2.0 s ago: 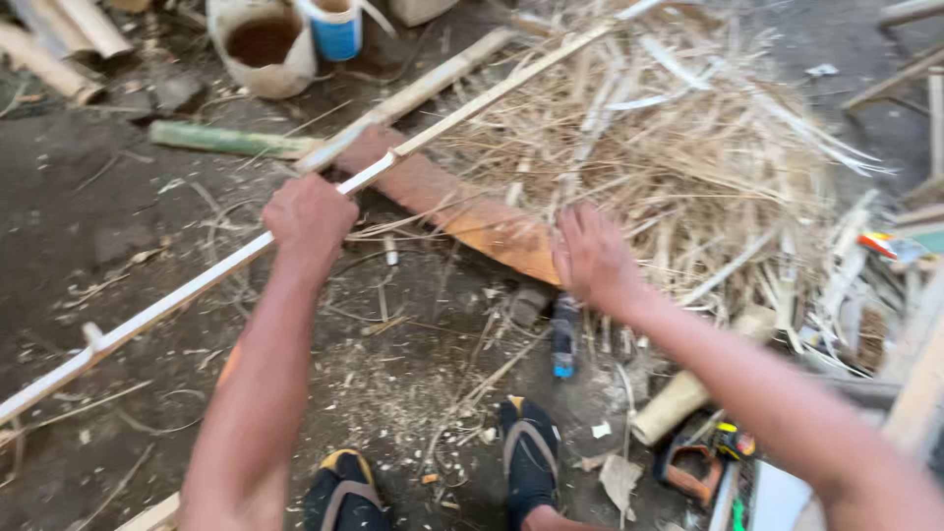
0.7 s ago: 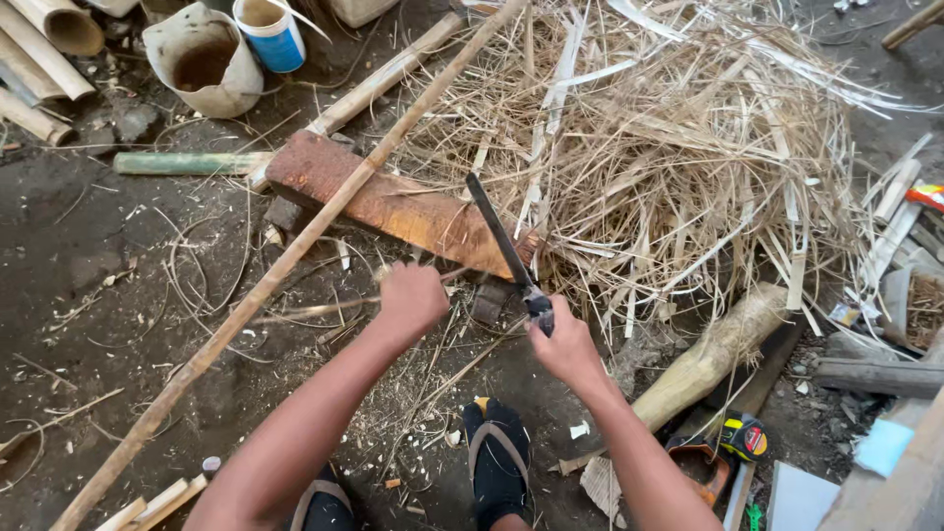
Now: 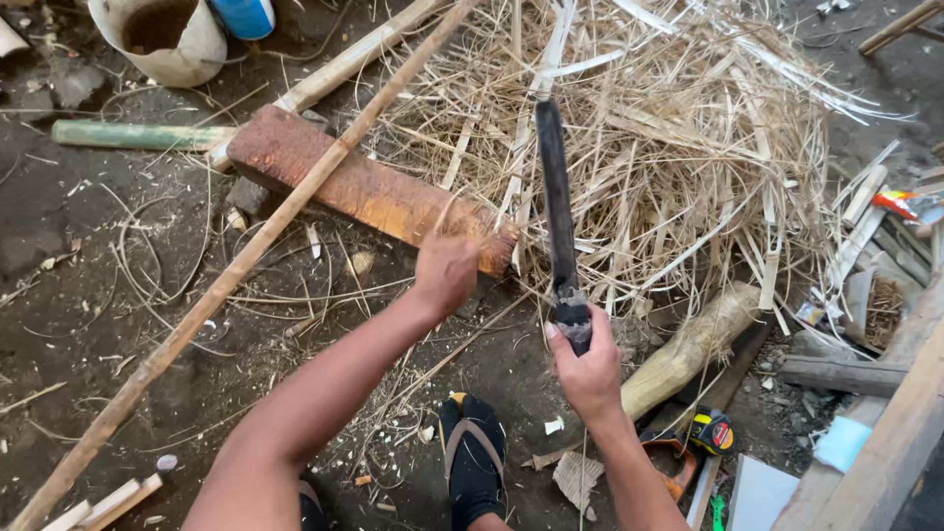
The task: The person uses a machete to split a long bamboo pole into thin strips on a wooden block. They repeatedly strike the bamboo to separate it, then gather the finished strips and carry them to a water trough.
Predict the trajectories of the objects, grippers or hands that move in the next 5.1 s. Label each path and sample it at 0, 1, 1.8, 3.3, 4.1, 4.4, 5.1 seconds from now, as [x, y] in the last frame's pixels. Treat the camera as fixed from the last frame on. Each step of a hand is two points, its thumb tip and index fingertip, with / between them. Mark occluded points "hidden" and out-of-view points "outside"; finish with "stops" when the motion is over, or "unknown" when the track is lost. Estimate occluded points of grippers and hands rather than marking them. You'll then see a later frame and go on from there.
long bamboo strip: [273, 229] [273, 229] [273, 229] [296, 261] [439, 146] [430, 99] [391, 125]
machete with blue-tipped handle: [562, 243] [479, 253] [537, 299] [455, 280] [419, 308] [364, 294] [254, 288]
left hand: [461, 252]/[457, 256] [431, 315]/[377, 258] [566, 208]/[643, 168] [245, 364]/[206, 329] [204, 409]/[166, 389] [161, 327]/[156, 349] [352, 165]/[328, 140]
right hand: [549, 330]/[568, 309] [496, 324]/[514, 313] [516, 330]/[526, 334] [444, 338]/[458, 335] [423, 355]/[428, 346] [390, 351]/[403, 342] [295, 334]/[297, 327]

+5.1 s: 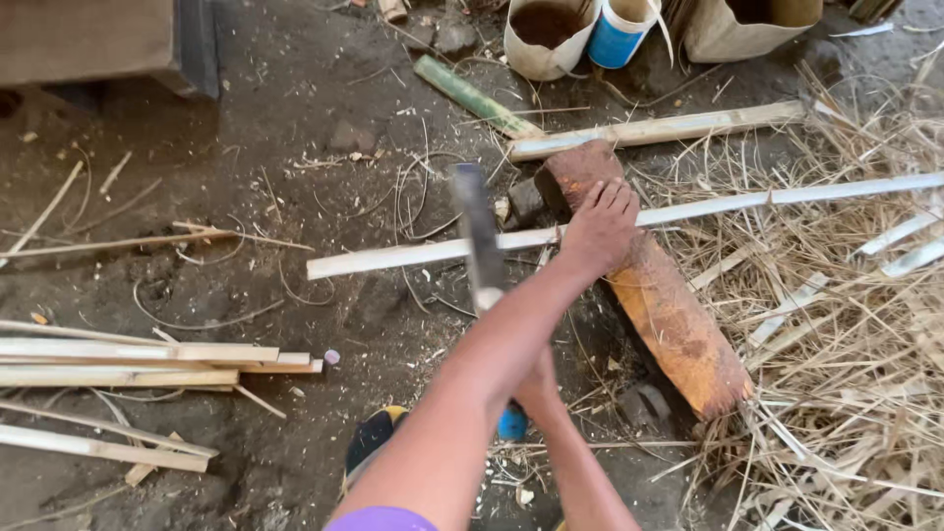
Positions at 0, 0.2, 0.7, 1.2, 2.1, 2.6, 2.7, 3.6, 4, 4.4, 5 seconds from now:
machete with blue-tipped handle: [487, 273] [521, 259] [470, 277] [363, 317] [462, 286] [377, 310] [448, 291] [492, 276] [447, 285] [510, 277] [454, 291]
left hand: [638, 226]/[631, 191] [634, 225]/[637, 195] [631, 222]/[634, 192] [639, 219]/[641, 205] [642, 219]/[646, 215] [646, 209]/[651, 198] [647, 206]/[653, 206] [646, 214]/[655, 224] stops
right hand: [493, 332]/[493, 325] [517, 331]/[533, 305] [469, 325]/[486, 315] [384, 352]/[399, 350] [455, 326]/[468, 330] [390, 367]/[410, 369] [463, 340]/[474, 342] [477, 327]/[483, 324] [429, 332]/[435, 337] [505, 320]/[510, 323] [525, 324]/[528, 325]

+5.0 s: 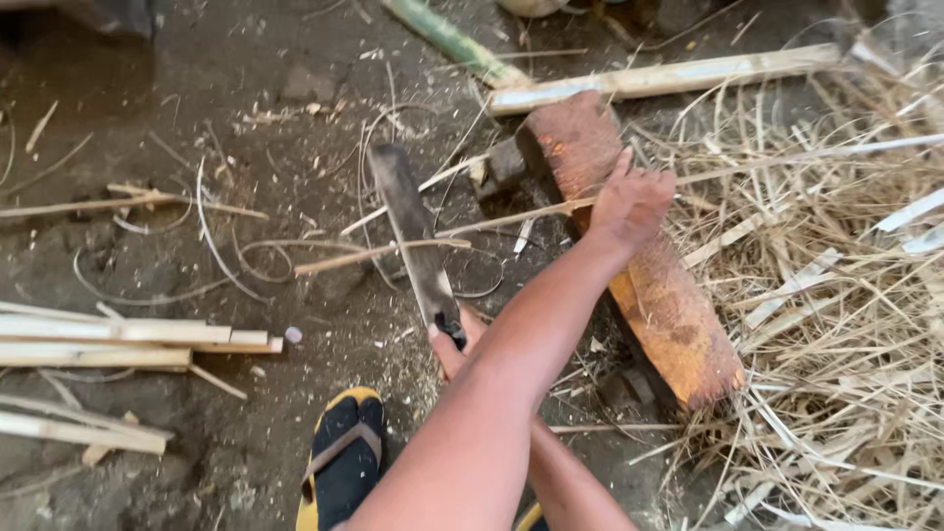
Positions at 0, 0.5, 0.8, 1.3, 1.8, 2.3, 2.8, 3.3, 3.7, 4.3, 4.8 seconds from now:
long bamboo strip: [708, 174] [703, 179] [729, 171] [738, 178] [728, 187] [734, 175] [724, 164] [761, 184] [839, 232] [880, 331] [820, 343]
machete with blue-tipped handle: [428, 273] [290, 331] [501, 246] [572, 222] [257, 316] [532, 223] [405, 230] [465, 256] [699, 381] [643, 424] [552, 452]
left hand: [655, 196]/[660, 201] [656, 189]/[665, 188] [677, 191]/[677, 177] [695, 187]/[683, 185] [694, 186]/[687, 188] [687, 195]/[683, 200] [696, 181]/[692, 187] [753, 211]/[744, 175] [416, 272]/[405, 265] [476, 363]/[480, 346] [449, 392]/[439, 382]
right hand: [505, 313]/[509, 313] [324, 391]/[339, 385] [506, 300]/[506, 298] [528, 292]/[528, 289] [303, 358]/[317, 351] [572, 286]/[571, 289] [394, 284]/[403, 291] [459, 333]/[492, 304] [695, 463]/[720, 406] [606, 489]/[643, 489] [586, 513]/[619, 505]

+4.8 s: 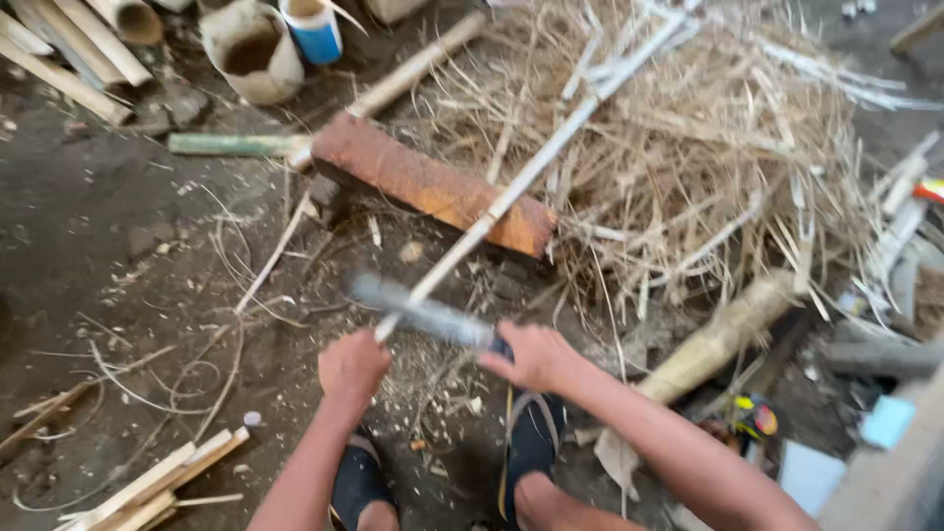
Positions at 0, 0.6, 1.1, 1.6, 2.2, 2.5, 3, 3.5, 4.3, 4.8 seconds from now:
long bamboo strip: [546, 155] [537, 167] [527, 180] [511, 190] [487, 217] [476, 219] [440, 252] [433, 266] [428, 273] [445, 271]
machete with blue-tipped handle: [457, 327] [486, 282] [441, 327] [435, 338] [513, 261] [444, 318] [516, 242] [497, 265] [521, 247] [543, 238]
left hand: [376, 351]/[368, 354] [363, 359]/[357, 361] [349, 375]/[345, 384] [373, 344]/[363, 355] [322, 398]/[316, 396] [370, 344]/[356, 354] [294, 435]/[288, 432] [336, 390]/[336, 383] [309, 413]/[304, 428] [273, 433]/[259, 436]
right hand: [498, 342]/[522, 329] [500, 320]/[523, 311] [495, 334]/[515, 320] [483, 345]/[507, 325] [523, 291]/[552, 290] [486, 333]/[507, 315] [529, 283]/[555, 281] [497, 322]/[520, 309] [526, 299]/[555, 291] [555, 272]/[583, 272]

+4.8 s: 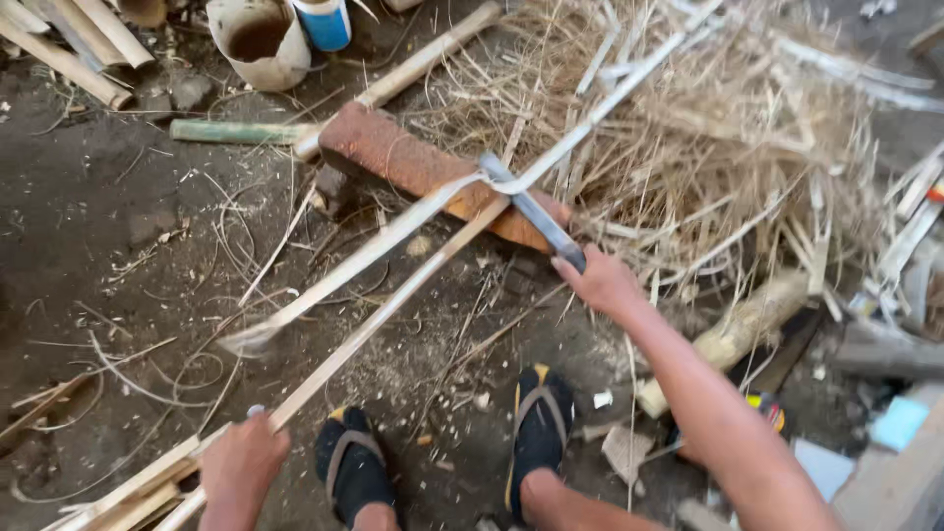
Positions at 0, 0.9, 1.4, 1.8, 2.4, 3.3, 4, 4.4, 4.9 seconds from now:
long bamboo strip: [443, 257] [422, 261] [404, 276] [408, 269] [382, 278] [391, 269] [397, 281] [392, 271] [414, 262]
machete with blue-tipped handle: [546, 224] [447, 317] [513, 232] [492, 247] [513, 226] [450, 289] [519, 240] [538, 216] [488, 247]
left hand: [264, 421]/[249, 423] [321, 359]/[310, 363] [274, 416]/[263, 413] [376, 317]/[363, 320] [283, 382]/[273, 387] [298, 366]/[290, 362] [306, 372]/[304, 370] [249, 395]/[246, 395] [342, 345]/[325, 337]
right hand: [558, 260]/[584, 261] [501, 320]/[524, 309] [527, 291]/[557, 282] [506, 295]/[527, 304] [530, 276]/[553, 275] [498, 318]/[525, 308] [525, 287]/[554, 288] [549, 260]/[579, 256] [517, 291]/[547, 284]

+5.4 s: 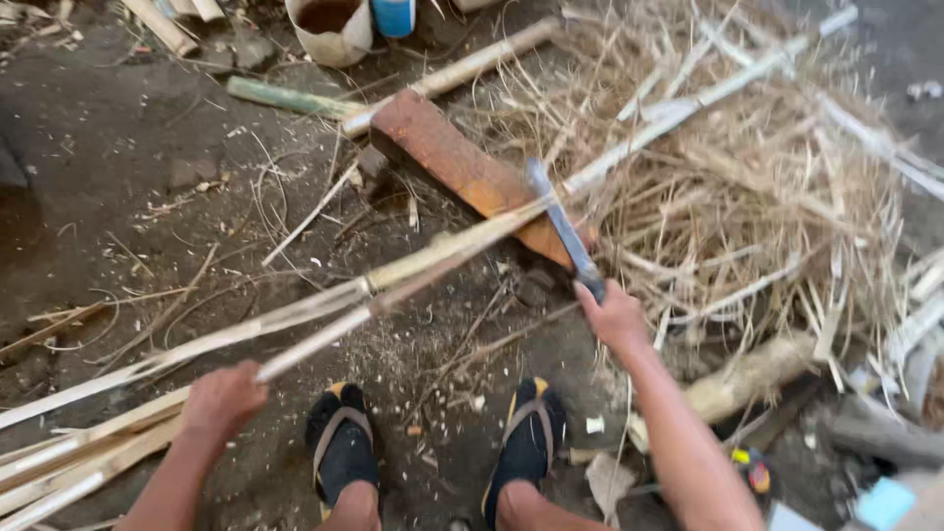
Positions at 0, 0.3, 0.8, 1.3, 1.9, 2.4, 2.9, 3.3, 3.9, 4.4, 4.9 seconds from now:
long bamboo strip: [413, 283] [440, 264] [427, 284] [403, 294] [399, 292] [393, 312] [380, 306] [383, 309] [385, 303] [383, 310] [362, 320]
machete with blue-tipped handle: [572, 243] [524, 259] [458, 325] [516, 277] [565, 247] [563, 264] [563, 254] [573, 259] [561, 257] [511, 283] [542, 266]
left hand: [270, 381]/[259, 377] [377, 318]/[361, 318] [347, 338]/[347, 339] [287, 367]/[286, 359] [334, 340]/[336, 337] [290, 371]/[284, 355] [344, 339]/[333, 343] [340, 331]/[326, 335] [367, 329]/[352, 321] [359, 332]/[351, 332] [410, 300]/[403, 300]
right hand: [576, 289]/[599, 299] [525, 309]/[549, 320] [501, 351]/[523, 330] [536, 322]/[562, 317] [557, 304]/[587, 300] [569, 295]/[595, 301] [561, 308]/[592, 313] [567, 308]/[595, 315] [559, 303]/[569, 317] [533, 329]/[558, 323] [547, 315]/[569, 319]

